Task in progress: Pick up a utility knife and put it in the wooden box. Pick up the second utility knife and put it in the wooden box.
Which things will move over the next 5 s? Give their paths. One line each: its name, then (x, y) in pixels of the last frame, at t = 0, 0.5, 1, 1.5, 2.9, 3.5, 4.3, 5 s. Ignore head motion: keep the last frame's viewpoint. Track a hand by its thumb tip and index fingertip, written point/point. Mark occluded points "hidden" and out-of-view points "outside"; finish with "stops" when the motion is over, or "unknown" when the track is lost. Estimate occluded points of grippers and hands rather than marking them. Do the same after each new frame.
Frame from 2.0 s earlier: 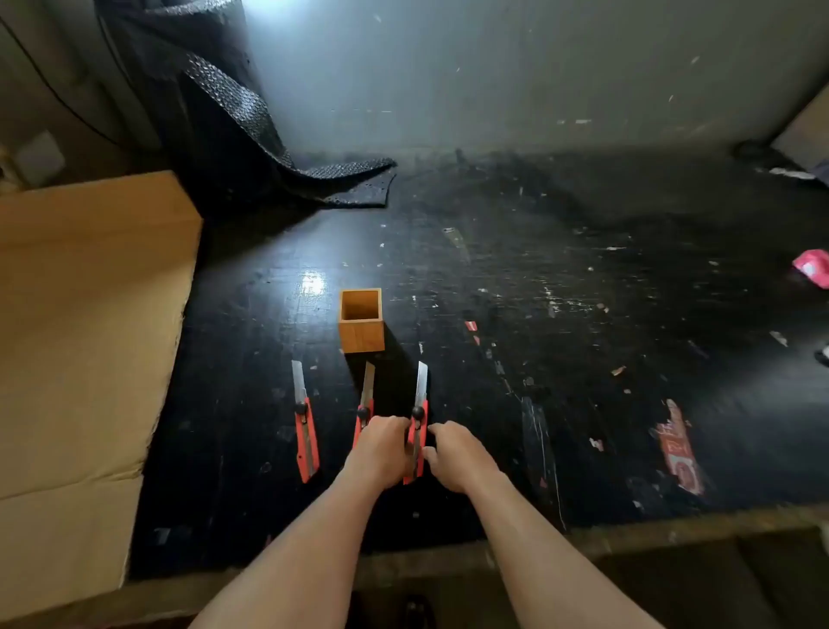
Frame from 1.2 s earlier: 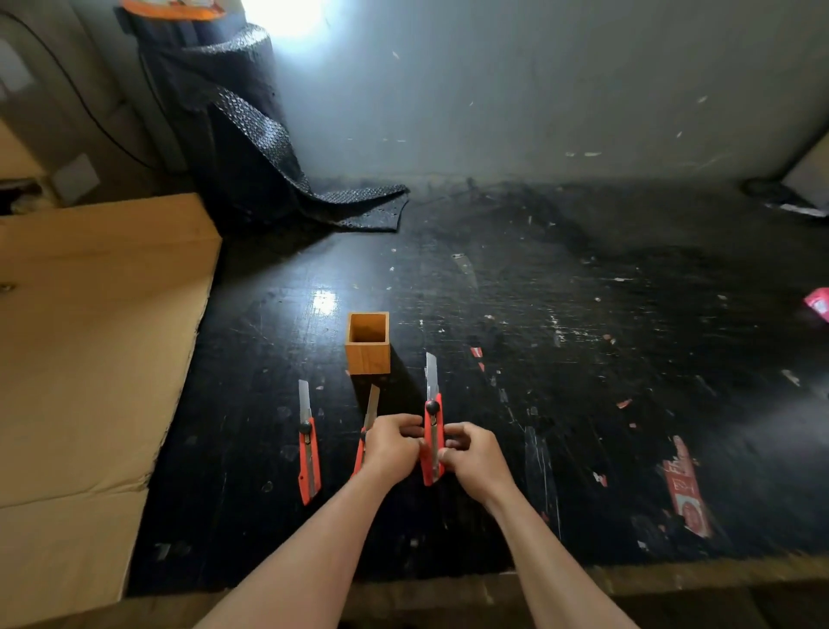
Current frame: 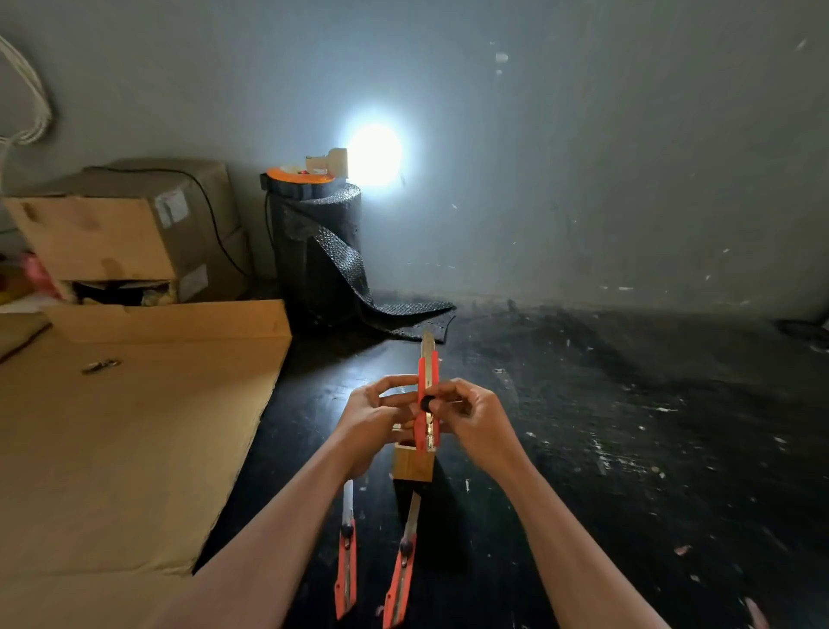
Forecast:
orange utility knife: (427, 397) (425, 388) (425, 381) (433, 381) (426, 399) (421, 405) (424, 416) (426, 422)
left hand: (418, 413)/(423, 386) (417, 399)/(420, 374) (417, 393)/(421, 368) (423, 394)/(427, 368) (417, 413)/(420, 389) (423, 446)/(399, 406) (417, 440)/(397, 408) (396, 560)/(400, 551)
right hand: (434, 405)/(425, 396) (427, 431)/(415, 408) (423, 420)/(421, 400) (425, 417)/(431, 401) (425, 386)/(430, 369) (424, 393)/(425, 396) (432, 415)/(439, 398) (408, 562)/(410, 548)

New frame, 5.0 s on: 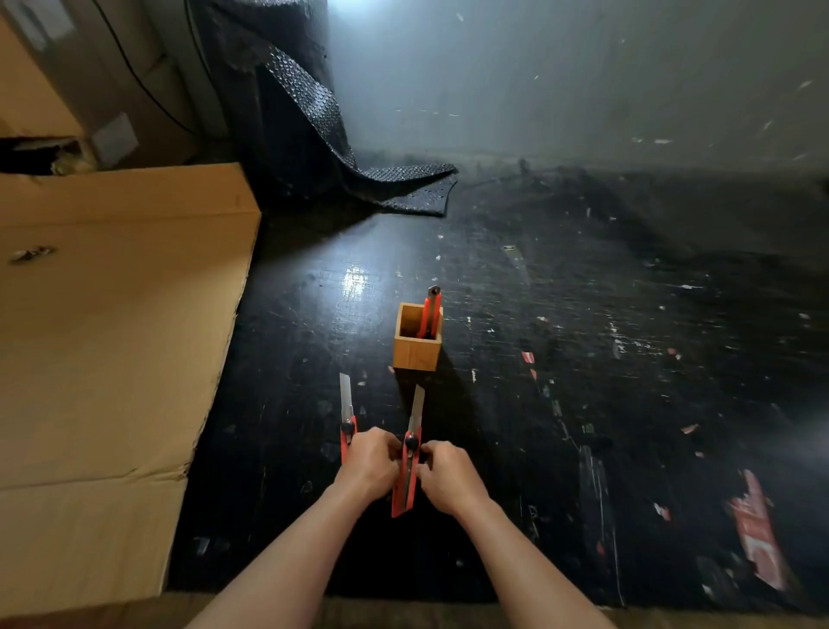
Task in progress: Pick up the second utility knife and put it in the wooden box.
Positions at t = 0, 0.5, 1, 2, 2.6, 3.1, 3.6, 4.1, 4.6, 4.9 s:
orange utility knife: (408, 463) (420, 445) (435, 344) (443, 314) (448, 316) (447, 323) (444, 325) (444, 315) stops
left hand: (402, 459)/(405, 448) (411, 452)/(415, 430) (426, 361)/(431, 328) (422, 338)/(439, 293) (435, 335)/(448, 294) (435, 343)/(447, 301) (433, 342)/(442, 304) (434, 335)/(439, 290) (435, 324)/(437, 278) (433, 325)/(433, 280)
right hand: (415, 461)/(416, 445) (423, 458)/(424, 431) (452, 367)/(446, 335) (457, 329)/(442, 312) (460, 336)/(452, 325) (454, 348)/(450, 334) (451, 377)/(441, 364) (444, 372)/(452, 354) (454, 363)/(440, 338) (454, 365)/(438, 340)

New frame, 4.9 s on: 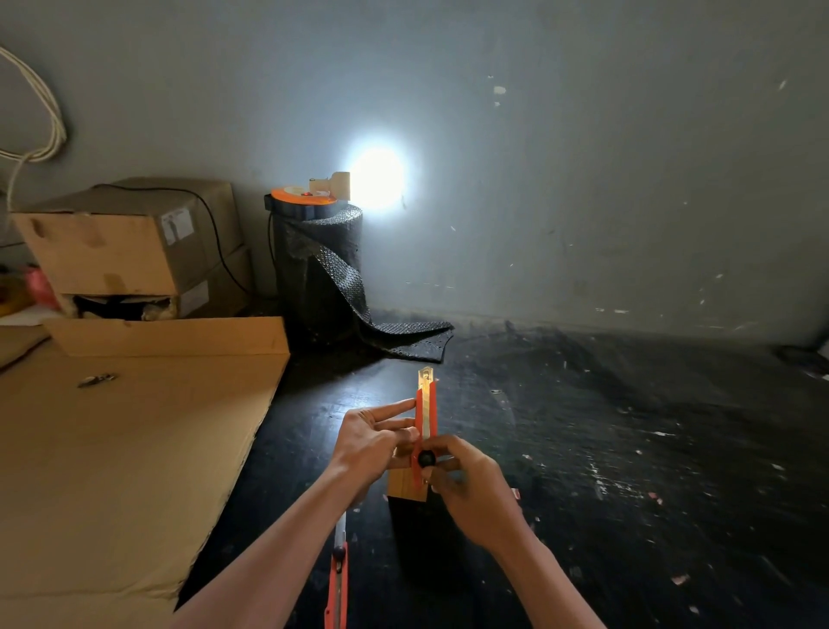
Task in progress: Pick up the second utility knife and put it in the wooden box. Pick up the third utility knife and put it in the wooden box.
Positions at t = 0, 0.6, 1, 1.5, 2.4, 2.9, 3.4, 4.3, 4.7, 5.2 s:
orange utility knife: (426, 428) (418, 441) (426, 421) (410, 435) (407, 441) (407, 441) (407, 441) hidden hidden hidden
orange utility knife: (338, 580) (338, 580) (338, 580) (338, 580) (338, 580) (338, 579) (340, 585) (409, 439) (423, 428) (406, 429)
left hand: (416, 437)/(418, 403) (405, 449)/(411, 417) (403, 436)/(398, 420) (410, 464)/(391, 424) (384, 469)/(371, 443) (330, 566)/(326, 549) (331, 596)/(338, 573) (393, 463)/(405, 432) (406, 453)/(418, 422) (395, 450)/(405, 416)
right hand: (431, 470)/(418, 446) (417, 462)/(422, 436) (429, 413)/(428, 407) (413, 422)/(412, 417) (400, 443)/(401, 437) (345, 558)/(345, 549) (337, 598)/(340, 563) (415, 441)/(419, 406) (426, 420)/(420, 401) (411, 465)/(401, 445)

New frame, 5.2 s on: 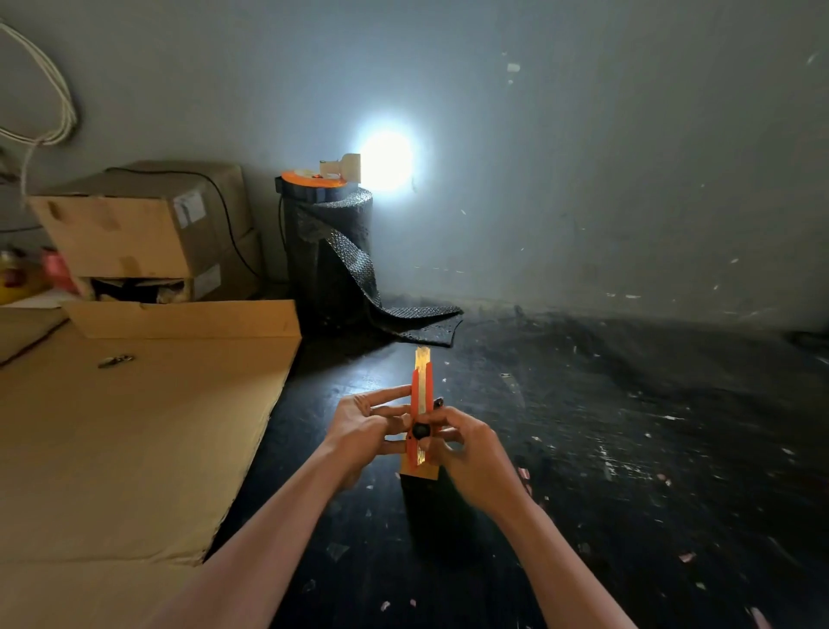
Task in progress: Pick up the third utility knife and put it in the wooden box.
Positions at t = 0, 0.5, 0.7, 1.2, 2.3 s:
right hand: (426, 441)/(416, 422) (422, 450)/(419, 431) (420, 447)/(424, 421) (429, 441)/(429, 426) (436, 416)/(446, 385)

